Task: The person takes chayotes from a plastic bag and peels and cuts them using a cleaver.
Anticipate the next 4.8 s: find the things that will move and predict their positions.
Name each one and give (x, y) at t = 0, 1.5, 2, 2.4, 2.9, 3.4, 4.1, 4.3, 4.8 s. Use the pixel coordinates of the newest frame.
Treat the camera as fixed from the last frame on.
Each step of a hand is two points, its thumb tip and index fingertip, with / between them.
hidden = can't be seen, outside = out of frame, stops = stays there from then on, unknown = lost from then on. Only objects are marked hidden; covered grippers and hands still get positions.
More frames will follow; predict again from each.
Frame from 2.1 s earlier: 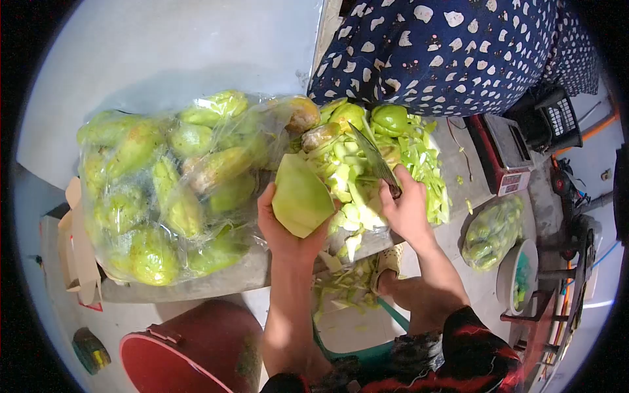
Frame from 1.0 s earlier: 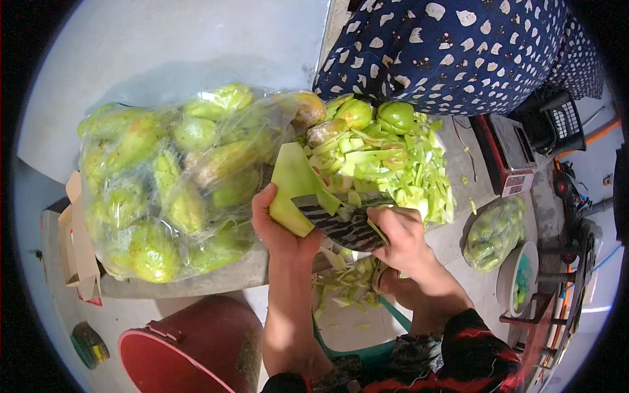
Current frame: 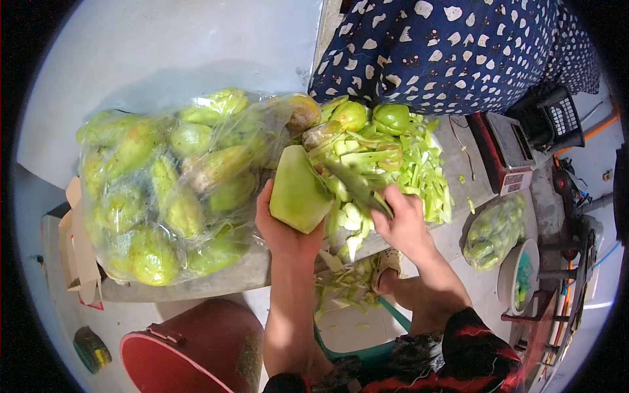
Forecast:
cleaver with a dark patterned blade: (356, 187) (345, 194) (350, 190) (352, 188) (362, 175) (340, 230) (347, 220) (358, 180) (368, 171)
peeled pale green chayote: (299, 192) (306, 198) (316, 199) (325, 201) (317, 192) (306, 191) (303, 197) (327, 208) (338, 210)
left hand: (265, 183)/(291, 161) (275, 189)/(305, 166) (293, 194)/(317, 173) (297, 196)/(324, 172) (286, 185)/(311, 165) (281, 187)/(300, 169) (283, 192)/(299, 163) (306, 200)/(326, 168) (318, 204)/(340, 176)
right hand: (377, 208)/(382, 199) (371, 220)/(373, 203) (371, 213)/(376, 196) (374, 213)/(379, 197) (385, 195)/(395, 187) (364, 229)/(368, 222) (371, 236)/(373, 216) (377, 210)/(381, 193) (386, 191)/(389, 186)

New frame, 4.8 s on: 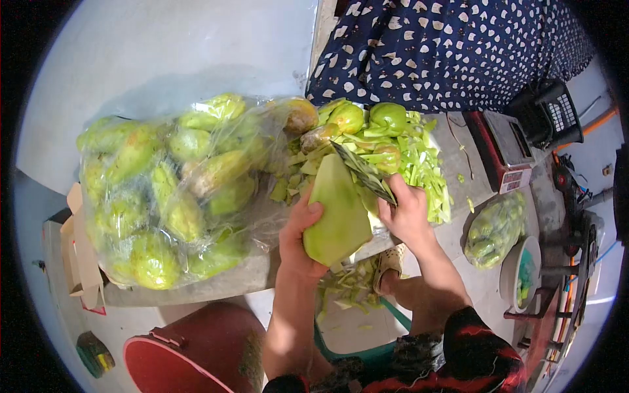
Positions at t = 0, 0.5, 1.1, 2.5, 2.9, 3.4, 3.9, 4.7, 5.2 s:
cleaver with a dark patterned blade: (366, 173) (341, 234) (348, 204) (334, 234) (342, 228) (362, 176) (332, 245) (345, 208) (345, 209)
peeled pale green chayote: (335, 212) (301, 198) (310, 212) (297, 198) (304, 200) (326, 214) (290, 200) (296, 203) (301, 207)
left hand: (315, 207)/(337, 179) (269, 188)/(297, 169) (288, 201)/(310, 165) (268, 188)/(298, 175) (274, 191)/(300, 169) (304, 208)/(333, 181) (257, 187)/(289, 162) (261, 188)/(291, 159) (265, 190)/(298, 159)
right hand: (383, 192)/(386, 188) (368, 229)/(369, 222) (371, 226)/(375, 206) (364, 232)/(364, 224) (371, 234)/(369, 217) (379, 201)/(387, 191) (358, 231)/(366, 237) (369, 231)/(370, 208) (368, 231)/(369, 208)

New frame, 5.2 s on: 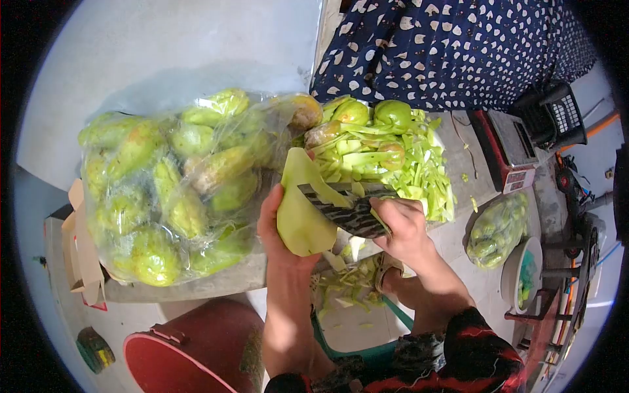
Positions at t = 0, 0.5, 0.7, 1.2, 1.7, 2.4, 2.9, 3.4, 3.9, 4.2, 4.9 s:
cleaver with a dark patterned blade: (350, 206) (363, 176) (363, 176) (336, 235) (347, 218) (394, 156) (352, 208) (337, 219) (336, 243) (333, 241) (333, 226)
peeled pale green chayote: (306, 204) (322, 208) (307, 199) (299, 195) (307, 201) (304, 195) (289, 197) (300, 202) (306, 213) (300, 215) (317, 215)
left hand: (270, 186)/(303, 156) (285, 190)/(331, 172) (275, 183)/(311, 162) (265, 187)/(302, 163) (275, 192)/(310, 165) (271, 181)/(304, 158) (253, 186)/(278, 171) (267, 192)/(288, 175) (271, 181)/(281, 178) (264, 187)/(267, 178) (281, 187)/(286, 181)
right hand: (373, 229)/(374, 206) (381, 205)/(387, 192) (384, 202)/(390, 191) (366, 229)/(370, 227) (376, 233)/(377, 215) (399, 182)/(406, 188) (356, 229)/(371, 233) (346, 240)/(350, 238) (347, 258)/(349, 250) (341, 255)/(343, 247) (346, 244)/(357, 247)

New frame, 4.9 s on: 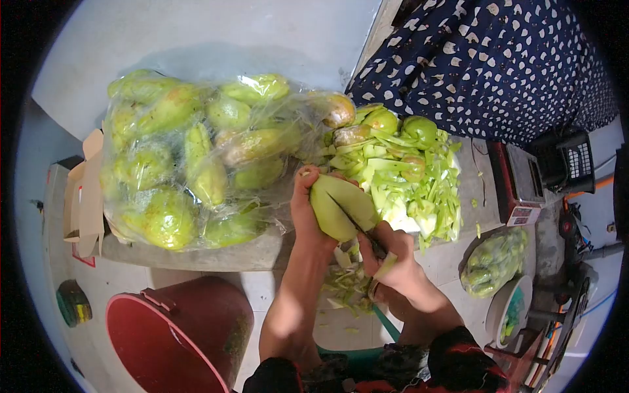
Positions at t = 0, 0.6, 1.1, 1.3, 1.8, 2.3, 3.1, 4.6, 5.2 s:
cleaver with a dark patterned blade: (354, 220) (411, 188) (405, 187) (396, 194) (390, 198) (384, 196) (368, 210) (416, 178) (426, 165)
peeled pale green chayote: (342, 206) (368, 198) (371, 204) (362, 212) (367, 215) (373, 212) (368, 208) (327, 177) (329, 173)
peeled chayote half: hidden hidden hidden hidden hidden hidden hidden (435, 158) (376, 186)
left hand: (314, 174)/(318, 169) (353, 200)/(358, 176) (374, 217)/(365, 183) (364, 230)/(353, 190) (365, 236)/(353, 192) (376, 230)/(360, 186) (364, 211)/(365, 184) (279, 166)/(319, 153) (298, 168)/(322, 155)
right hand: (362, 239)/(372, 244) (380, 234)/(388, 232) (385, 240)/(392, 226) (381, 245)/(388, 236) (383, 245)/(378, 225) (375, 239)/(373, 215) (366, 246)/(365, 231) (428, 173)/(430, 179) (425, 175)/(428, 182)

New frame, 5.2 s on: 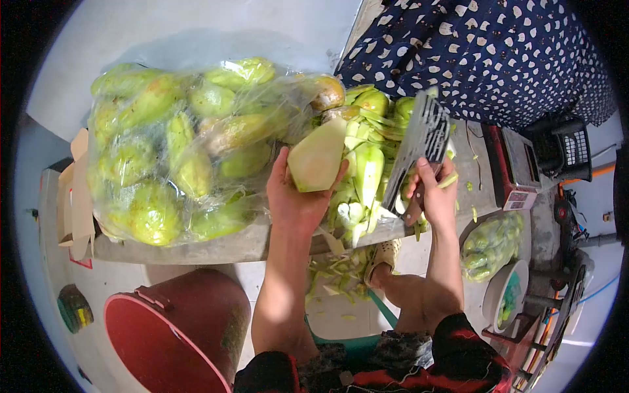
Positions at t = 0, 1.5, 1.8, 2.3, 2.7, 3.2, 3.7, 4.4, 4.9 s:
cleaver with a dark patterned blade: (421, 147) (388, 190) (391, 184) (387, 181) (372, 209) (328, 214) (327, 187) (387, 156) (393, 138)
peeled pale green chayote: (317, 157) (348, 173) (357, 173) (361, 177) (312, 159) (301, 165) (320, 167) (323, 160) (319, 158)
left hand: (285, 153)/(310, 138) (326, 163)/(345, 160) (332, 161)/(351, 158) (337, 163)/(360, 159) (281, 153)/(302, 126) (267, 172)/(287, 138) (306, 171)/(308, 137) (302, 151)/(324, 129) (319, 160)/(326, 128)
right hand: (420, 157)/(422, 165) (394, 205)/(398, 220) (395, 199)/(397, 220) (391, 198)/(393, 218) (381, 226)/(384, 221) (348, 256)/(351, 233) (349, 229)/(351, 212) (390, 181)/(395, 180) (398, 175)/(407, 170)

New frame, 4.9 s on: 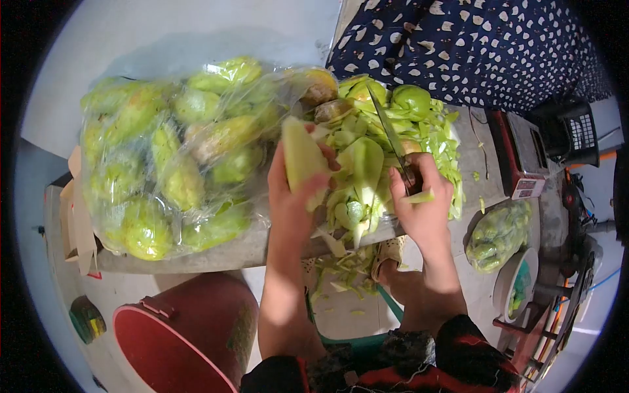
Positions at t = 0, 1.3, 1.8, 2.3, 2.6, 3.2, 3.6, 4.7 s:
cleaver with a dark patterned blade: (389, 133) (400, 131) (493, 130) (492, 125) (487, 124) (481, 122) (401, 165) (365, 173)
peeled pale green chayote: (305, 162) (296, 187) (145, 337) hidden hidden hidden hidden hidden
peeled chayote half: (367, 167) (367, 167) (367, 167) (367, 167) (367, 167) (382, 169) (323, 154) (305, 163)
left hand: (303, 165)/(312, 128) (294, 166)/(302, 138) (136, 348)/(134, 336) (178, 333)/(165, 327) (339, 205)/(366, 178) (362, 175)/(380, 146) (291, 140)/(337, 126) (263, 151)/(297, 132)
right hand: (396, 173)/(406, 167) (421, 177)/(426, 155) (486, 158)/(496, 150) (486, 155)/(493, 150) (482, 153)/(489, 151) (477, 152)/(483, 152) (421, 178)/(413, 161) (382, 182)/(377, 179)

